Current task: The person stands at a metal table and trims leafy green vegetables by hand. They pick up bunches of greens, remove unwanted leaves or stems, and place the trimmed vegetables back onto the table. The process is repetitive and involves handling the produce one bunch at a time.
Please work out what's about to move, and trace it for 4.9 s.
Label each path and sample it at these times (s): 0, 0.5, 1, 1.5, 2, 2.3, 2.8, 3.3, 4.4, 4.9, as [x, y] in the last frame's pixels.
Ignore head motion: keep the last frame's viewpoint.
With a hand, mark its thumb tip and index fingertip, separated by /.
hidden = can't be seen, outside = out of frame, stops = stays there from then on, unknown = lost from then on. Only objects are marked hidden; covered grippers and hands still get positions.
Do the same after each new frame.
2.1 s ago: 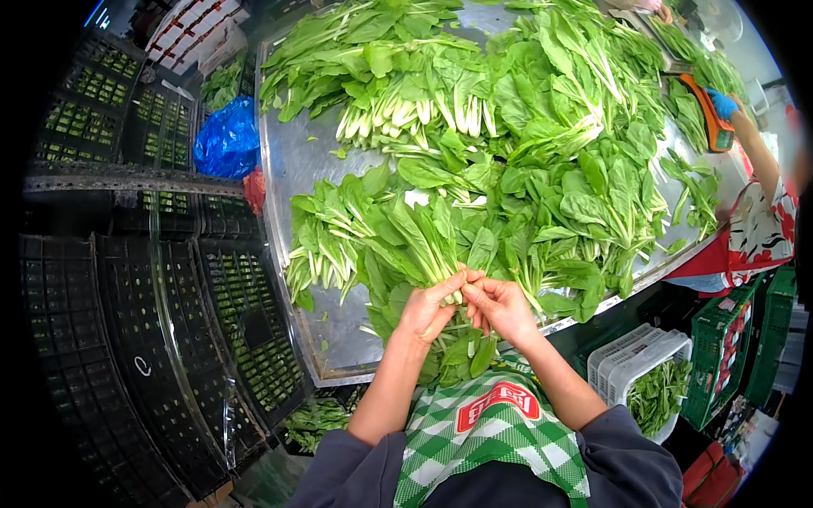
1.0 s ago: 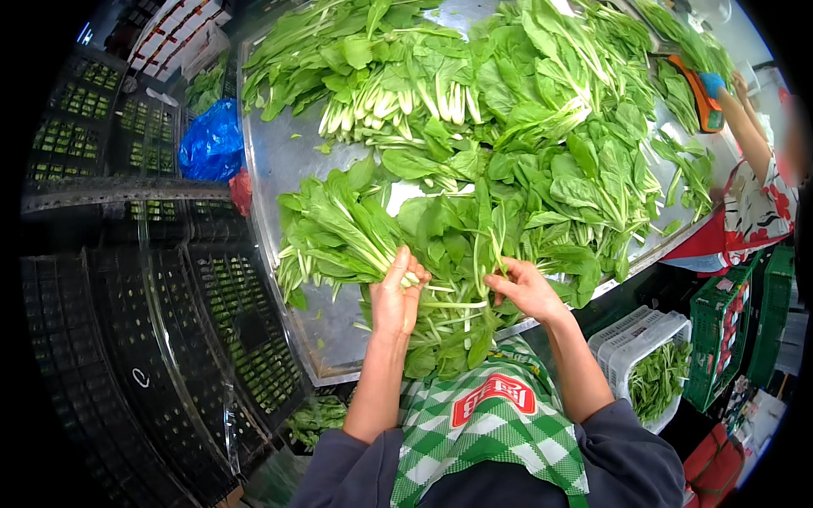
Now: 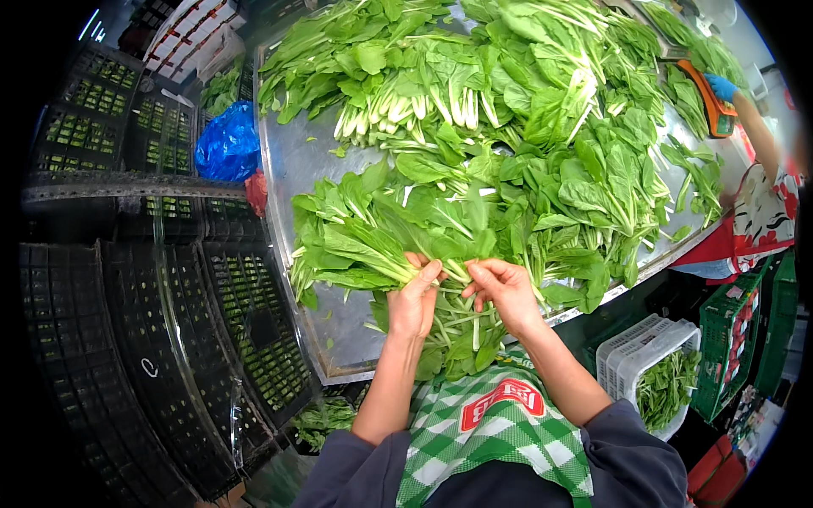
bunch of leafy greens: [368, 254] [374, 244] [375, 242] [352, 250] [411, 245] [393, 254] [383, 260] [381, 259] [426, 238] [390, 227]
small bok choy plant: [438, 245] [439, 247] [439, 247] [464, 221] [458, 238] [435, 248] [430, 253] [441, 232] hidden hidden
left hand: [434, 264]/[420, 266] [441, 270]/[425, 263] [442, 268]/[425, 264] [423, 256]/[414, 255] [455, 268]/[469, 260] [448, 274]/[447, 261] [447, 268]/[431, 262] [442, 266]/[430, 265] [461, 275]/[470, 263] [436, 256]/[432, 255]
right hand: [473, 270]/[465, 270] [458, 263]/[465, 233] [484, 250]/[485, 247] [490, 260]/[474, 262] [485, 268]/[464, 283] [467, 289]/[464, 279] [485, 266]/[483, 272] [465, 281]/[462, 271] [481, 287]/[470, 304] [526, 294]/[534, 287]

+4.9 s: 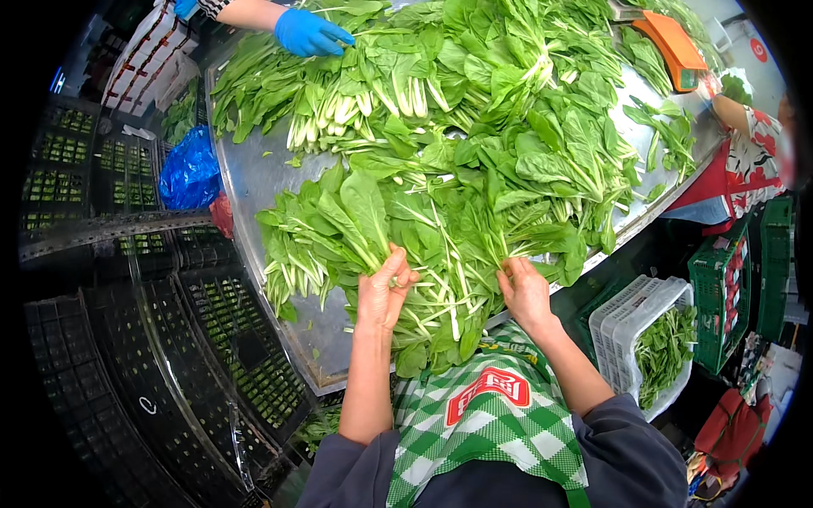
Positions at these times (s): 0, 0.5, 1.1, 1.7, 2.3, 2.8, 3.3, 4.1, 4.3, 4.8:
bunch of leafy greens: [349, 229] [371, 237] [374, 242] [354, 260] [357, 254] [351, 248] [361, 262] [299, 282] [296, 268] [249, 287]
small bok choy plant: [489, 229] [473, 221] [450, 211] [448, 217] [435, 216] [464, 218] [486, 206] [396, 237] [413, 256] hidden
left hand: [400, 251]/[397, 250] [424, 262]/[417, 260] [437, 261]/[427, 258] [424, 276]/[406, 270] [429, 273]/[410, 265] [419, 266]/[407, 259] [417, 291]/[412, 278] [357, 269]/[352, 266] [346, 261]/[346, 266] [289, 270]/[299, 278]
right hand: [502, 275]/[508, 267] [483, 274]/[479, 257] [453, 268]/[455, 264] [448, 254]/[446, 245] [439, 268]/[435, 260] [446, 260]/[443, 253] [456, 245]/[456, 237] [430, 286]/[435, 282] [452, 298]/[456, 292] [435, 302]/[441, 297]

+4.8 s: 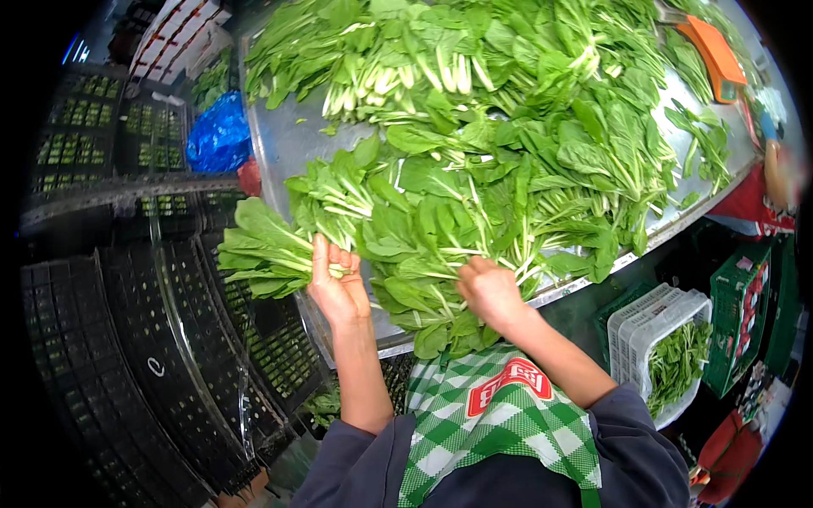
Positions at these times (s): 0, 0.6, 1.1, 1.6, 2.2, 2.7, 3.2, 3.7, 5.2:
bunch of leafy greens: [273, 251] [246, 314] [349, 228] [385, 210] [377, 216] [376, 227] [405, 232] [399, 231] [356, 235]
handful of bok choy stalks: hidden hidden hidden [520, 221] [532, 206] [478, 210] [439, 200] [436, 197] [386, 217]
left hand: [317, 238]/[325, 246] [284, 295]/[288, 302] [391, 246]/[392, 240] [427, 237]/[424, 231] [422, 238]/[418, 228] [429, 248]/[426, 246] [474, 250]/[464, 230] [469, 251]/[457, 223] [415, 228]/[406, 218]
right hand: [462, 284]/[468, 279] [359, 236]/[371, 214] [454, 298]/[446, 271] [468, 286]/[474, 264] [555, 258]/[545, 247] [511, 246]/[508, 261] [493, 270]/[488, 241] [480, 266]/[484, 246] [491, 250]/[478, 251]

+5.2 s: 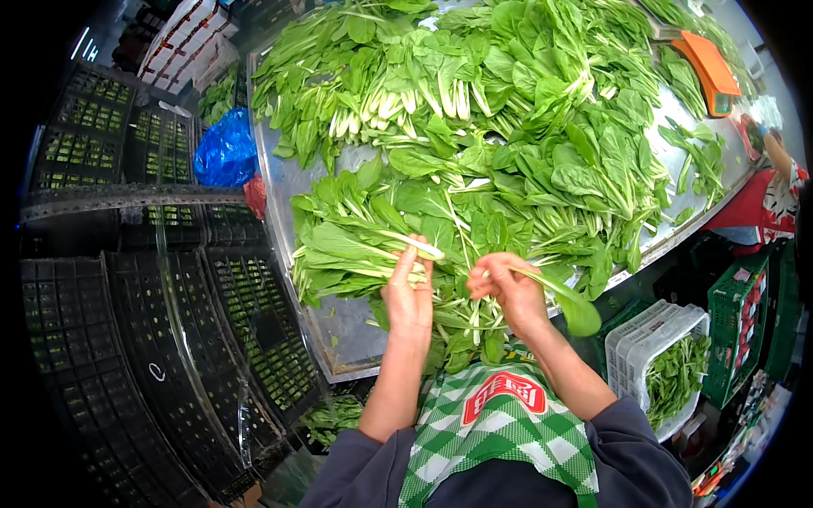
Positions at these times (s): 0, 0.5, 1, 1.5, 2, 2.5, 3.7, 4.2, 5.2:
bunch of leafy greens: [358, 254] [372, 252] [409, 235] [419, 227] [416, 223] [394, 235] [397, 237] [431, 228] [417, 234]
handful of bok choy stalks: [387, 237] [453, 211] [461, 212] hidden hidden hidden hidden hidden hidden
left hand: [415, 248]/[407, 239] [443, 259]/[433, 259] [449, 257]/[465, 246] [448, 260]/[460, 250] [444, 260]/[456, 250] [428, 246]/[438, 243] [449, 256]/[439, 243] [467, 267]/[475, 256] [464, 260]/[478, 255]
right hand: [488, 269]/[475, 271] [463, 277]/[462, 269] [474, 275]/[465, 281] [466, 270]/[474, 257] [463, 255]/[464, 247] [505, 281]/[503, 278] [469, 272]/[468, 265] [483, 271]/[472, 281] [492, 265]/[488, 268]

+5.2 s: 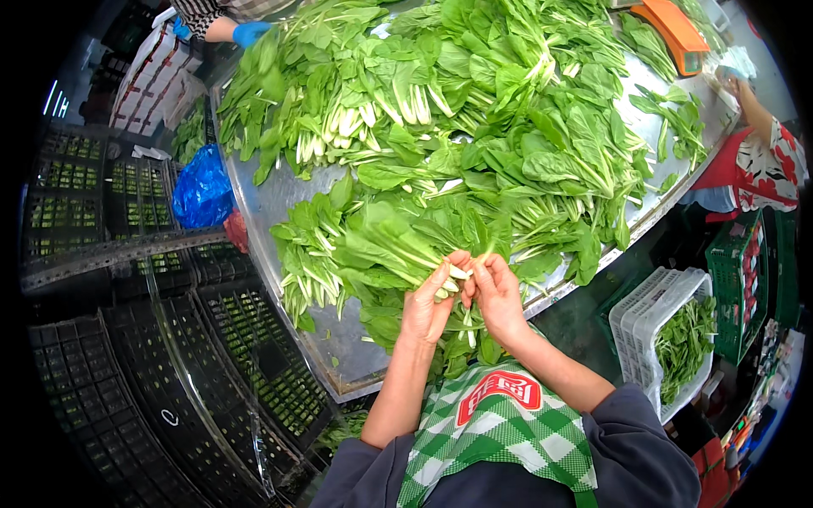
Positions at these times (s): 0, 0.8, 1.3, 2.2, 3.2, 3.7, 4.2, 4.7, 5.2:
bunch of leafy greens: [394, 248] [387, 241] [375, 249] [386, 234] [416, 235] [412, 242] [393, 249] [408, 246] [409, 248]
thin leafy green sprig: hidden hidden hidden hidden [480, 219] [513, 212] [522, 215] hidden hidden
left hand: [445, 267]/[459, 259] [429, 254]/[432, 250] [417, 259]/[420, 244] [430, 243]/[418, 229] [476, 267]/[478, 251] [478, 261]/[481, 251] [455, 266]/[437, 252] [466, 266]/[464, 261] [463, 268]/[456, 259]
right hand: [474, 267]/[471, 270] [466, 307]/[456, 293] [457, 296]/[453, 281] [472, 266]/[477, 255] [485, 279]/[485, 282] [500, 263]/[492, 262] [500, 254]/[497, 258] [525, 259]/[540, 242] [518, 284]/[525, 284]

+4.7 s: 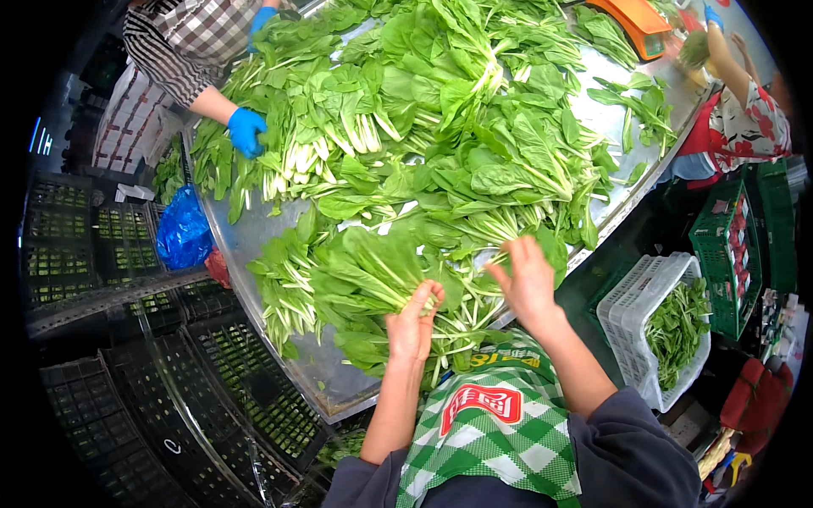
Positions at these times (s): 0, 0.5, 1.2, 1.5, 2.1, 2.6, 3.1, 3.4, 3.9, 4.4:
bunch of leafy greens: [371, 272] [371, 273] [359, 273] [364, 268] [349, 264] [326, 277] [351, 267] [390, 250] [360, 256] [373, 271]
long bok choy plant: hidden [448, 236] [400, 248] [408, 253] hidden hidden hidden hidden hidden hidden
large bok choy plant: hidden hidden hidden hidden hidden [471, 228] [471, 228] [471, 228] [478, 225] [447, 216]
left hand: [428, 286]/[427, 281] [425, 287]/[418, 279] [421, 292]/[408, 275] [426, 292]/[418, 274] [399, 274]/[379, 261] [388, 272]/[368, 266] [398, 276]/[399, 262] [429, 281]/[436, 264] [417, 279]/[406, 262] [437, 280]/[432, 269]
right hand: [488, 272]/[501, 254] [480, 299]/[487, 297] [437, 294]/[438, 281] [446, 265]/[442, 269] [432, 285]/[434, 268] [447, 287]/[453, 274] [445, 280]/[429, 290] [449, 287]/[443, 309] [509, 253]/[515, 238] [485, 267]/[469, 274]

